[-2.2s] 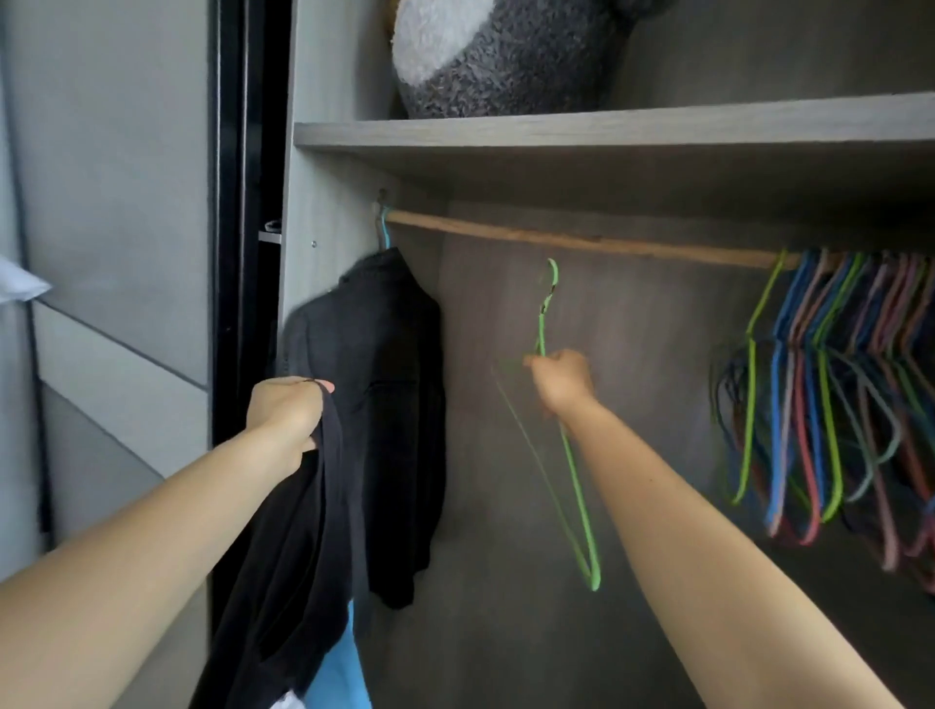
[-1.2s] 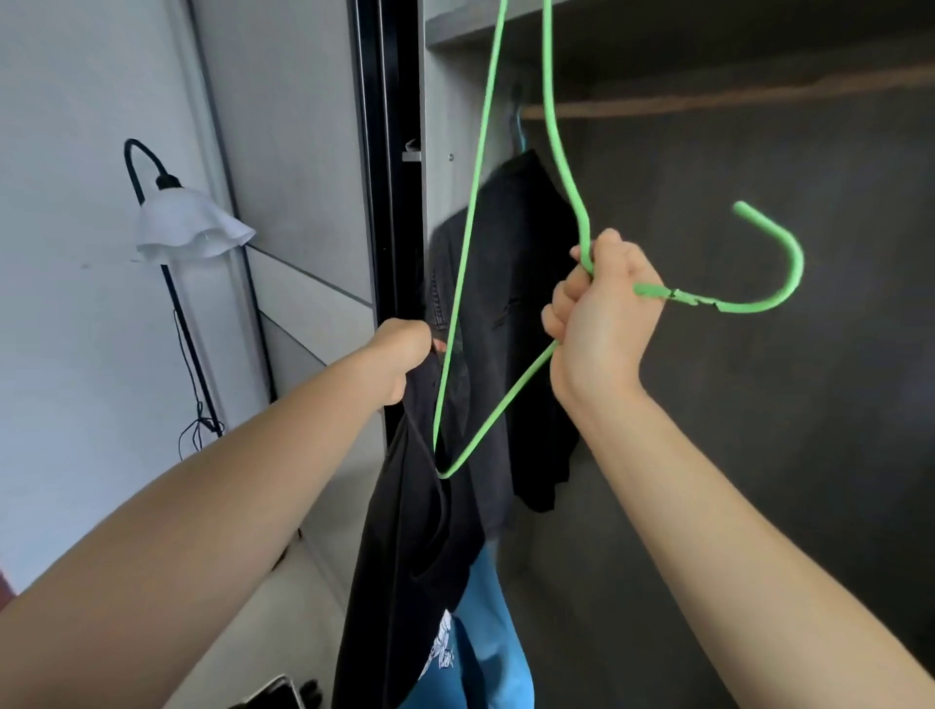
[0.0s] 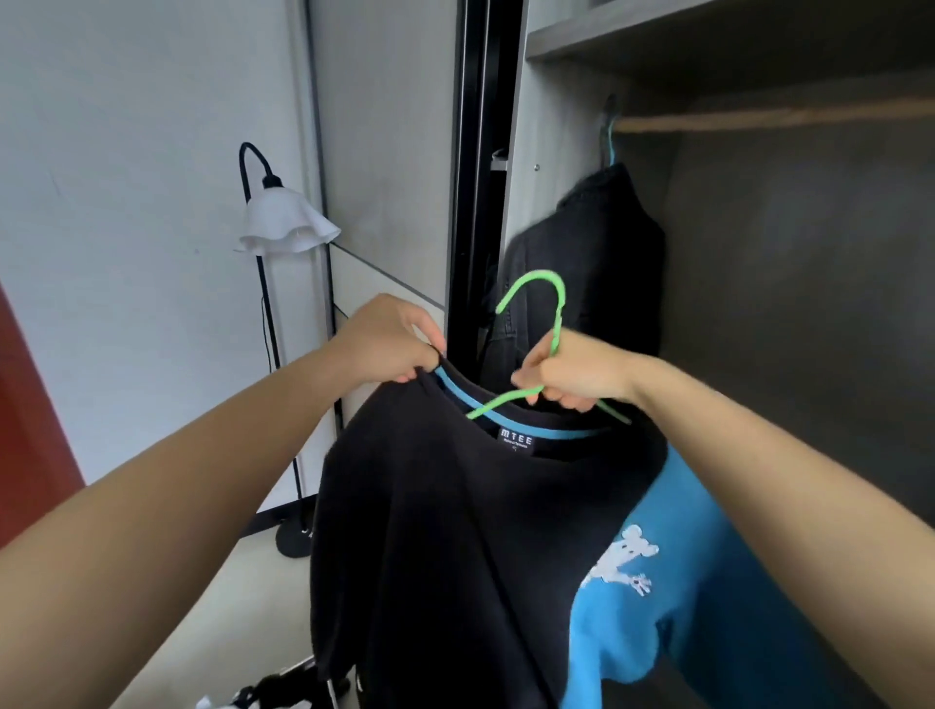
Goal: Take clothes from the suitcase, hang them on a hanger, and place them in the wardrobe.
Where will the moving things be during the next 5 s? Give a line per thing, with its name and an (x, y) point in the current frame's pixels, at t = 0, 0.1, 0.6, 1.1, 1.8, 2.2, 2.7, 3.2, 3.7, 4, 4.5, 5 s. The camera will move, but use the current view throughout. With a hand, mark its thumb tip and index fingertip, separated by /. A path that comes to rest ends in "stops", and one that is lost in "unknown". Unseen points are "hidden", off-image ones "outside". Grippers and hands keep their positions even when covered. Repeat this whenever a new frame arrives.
black and blue sweatshirt: (511, 563) (501, 568) (482, 576) (459, 543) (621, 493) (671, 401) (634, 339) (590, 332) (579, 330) (571, 357) (588, 358) (588, 358)
light green hanger: (544, 392) (566, 361) (547, 358) (523, 331) (613, 319) (720, 202) (710, 164) (631, 184) (622, 184) stops
left hand: (432, 362)/(446, 355) (450, 360)/(461, 357) (474, 370)/(417, 406) (445, 348)/(404, 383) (551, 380)/(546, 367) (628, 283)/(639, 290) (640, 208)/(635, 232) (557, 248)/(550, 265) (531, 288)/(518, 249) (484, 374)/(473, 338) outside/(265, 704) outside
right hand: (519, 378)/(536, 399) (535, 345)/(546, 362) (511, 334)/(522, 357) (596, 407)/(589, 397) (629, 343)/(629, 369) (727, 203)/(712, 202) (678, 174)/(668, 175) (601, 206)/(591, 219) (575, 215)/(589, 217) (532, 332)/(546, 315) (356, 707)/(377, 657) outside

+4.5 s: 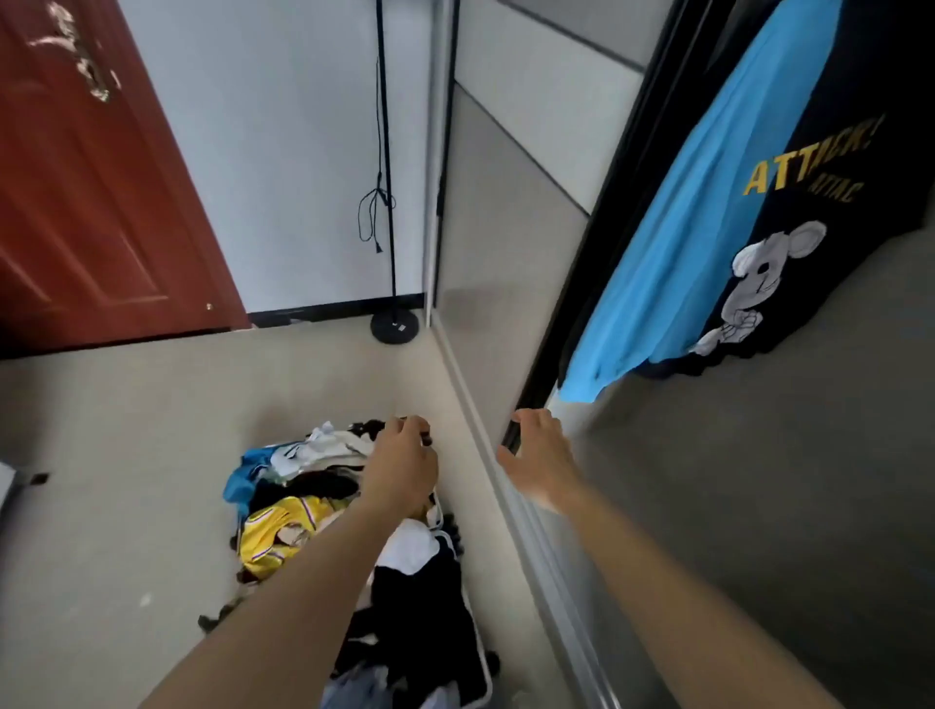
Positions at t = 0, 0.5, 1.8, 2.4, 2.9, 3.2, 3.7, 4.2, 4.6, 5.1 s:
white shirt: (406, 547) (406, 547) (333, 528) (306, 530) (467, 461) (509, 412) (544, 368) (567, 389) (608, 408) (617, 394)
left hand: (423, 443)/(425, 423) (363, 654)/(364, 646) (306, 523)/(316, 521) (257, 480)/(275, 477) (369, 381)/(400, 390) (366, 253)/(400, 267) (428, 282)/(443, 277) (485, 228)/(496, 219) (610, 284)/(597, 229) (632, 269)/(615, 290)
right hand: (501, 442)/(515, 413) (428, 641)/(433, 610) (355, 501)/(355, 501) (397, 372)/(387, 371) (617, 272)/(583, 286) (805, 255)/(769, 279) (783, 263)/(808, 226) (750, 291)/(717, 269) (758, 99)/(726, 117) (778, 156)/(744, 154)

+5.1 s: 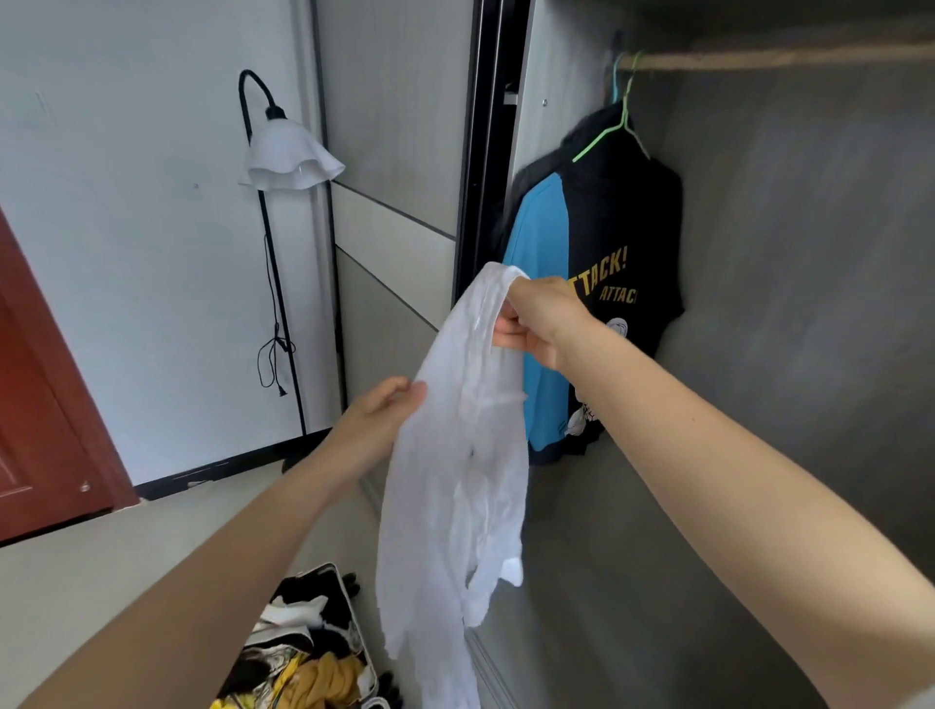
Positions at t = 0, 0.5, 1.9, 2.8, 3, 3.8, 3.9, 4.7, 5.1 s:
white shirt: (456, 482) (446, 463) (457, 513) (528, 397) (601, 348) (621, 337) (609, 347) (448, 476) (411, 508)
yellow-green hanger: hidden hidden hidden outside outside outside outside (618, 446) (512, 412)
left hand: (430, 385)/(433, 401) (367, 289)/(377, 287) (452, 368)/(455, 369) (590, 278)/(575, 288) (668, 232)/(663, 241) (654, 232)/(648, 256) (639, 232)/(630, 254) (474, 282)/(478, 300) (443, 379)/(476, 347)
right hand: (508, 299)/(491, 299) (580, 353)/(563, 348) (527, 413)/(536, 429) (672, 246)/(682, 273) (907, 147)/(905, 140) outside outside (595, 412)/(606, 441) (493, 372)/(497, 355)

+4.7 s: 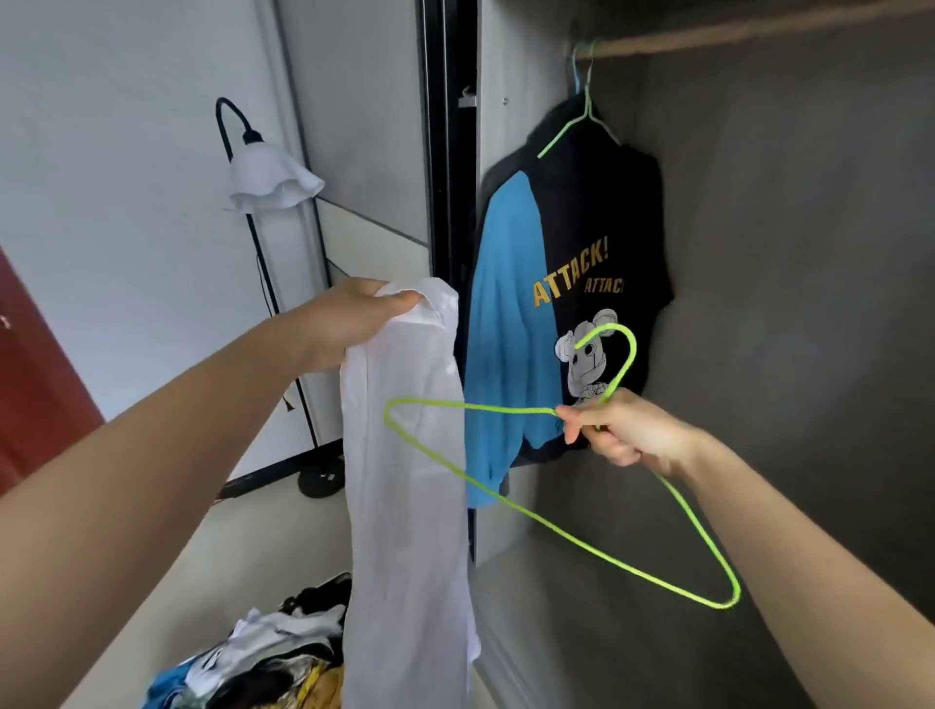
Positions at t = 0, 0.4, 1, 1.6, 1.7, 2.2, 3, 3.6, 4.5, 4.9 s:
white shirt: (406, 490) (377, 523) (351, 555) (356, 535) (350, 534) (312, 559) (373, 488) (445, 479) (632, 476) (618, 361)
yellow-green hanger: (581, 446) (470, 420) (386, 433) (298, 439) (276, 426) (265, 427) (237, 340) (315, 323) (574, 300) (648, 126)
left hand: (419, 294)/(427, 312) (392, 394)/(422, 360) (324, 385)/(327, 403) (211, 381)/(203, 403) (187, 370)/(174, 395) (179, 406)/(194, 413) (174, 370)/(188, 386) (217, 368)/(259, 336) (547, 330)/(547, 306) (579, 185)/(592, 180)
right hand: (559, 412)/(572, 441) (452, 381)/(458, 363) (398, 406)/(385, 426) (374, 444)/(379, 467) (377, 488)/(391, 482) (421, 420)/(450, 436) (363, 337)/(386, 306) (421, 324)/(472, 329) (586, 312)/(596, 314) (623, 141)/(630, 151)

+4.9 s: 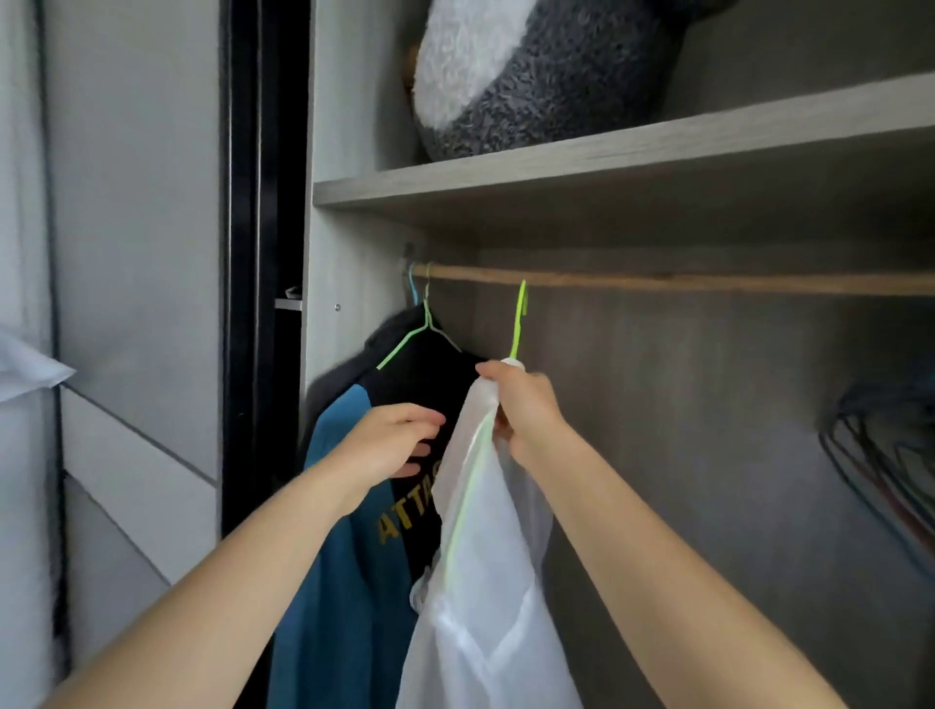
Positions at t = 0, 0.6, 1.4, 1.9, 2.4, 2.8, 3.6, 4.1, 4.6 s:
white shirt: (482, 570) (445, 434) (435, 484) stops
yellow-green hanger: (511, 373) (460, 299) (436, 302) stops
left hand: (434, 422)/(449, 416) (375, 381)/(381, 376) (281, 524)/(279, 495) outside unknown
right hand: (478, 372)/(486, 382) (431, 300)/(437, 306) (362, 468)/(371, 454) outside unknown

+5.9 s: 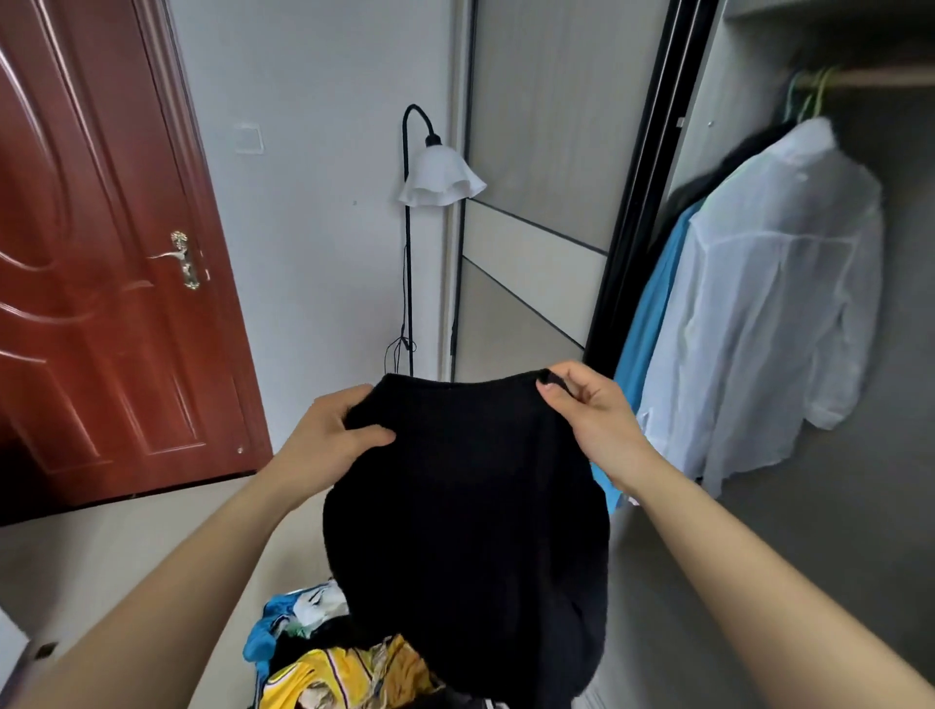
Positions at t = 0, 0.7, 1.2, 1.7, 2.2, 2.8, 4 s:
black sweater: (475, 526) (608, 510) (731, 490) (787, 491) (806, 488) (881, 430) (813, 390)
left hand: (397, 437)/(400, 422) (577, 414)/(565, 429) (653, 370)/(642, 373) (726, 397)/(729, 387) (788, 429)/(785, 424) (898, 286)/(910, 295) (860, 290)/(846, 308)
right hand: (538, 383)/(533, 394) (687, 369)/(677, 374) (767, 401)/(781, 423) (841, 402)/(869, 423) (885, 369)/(874, 380) outside outside

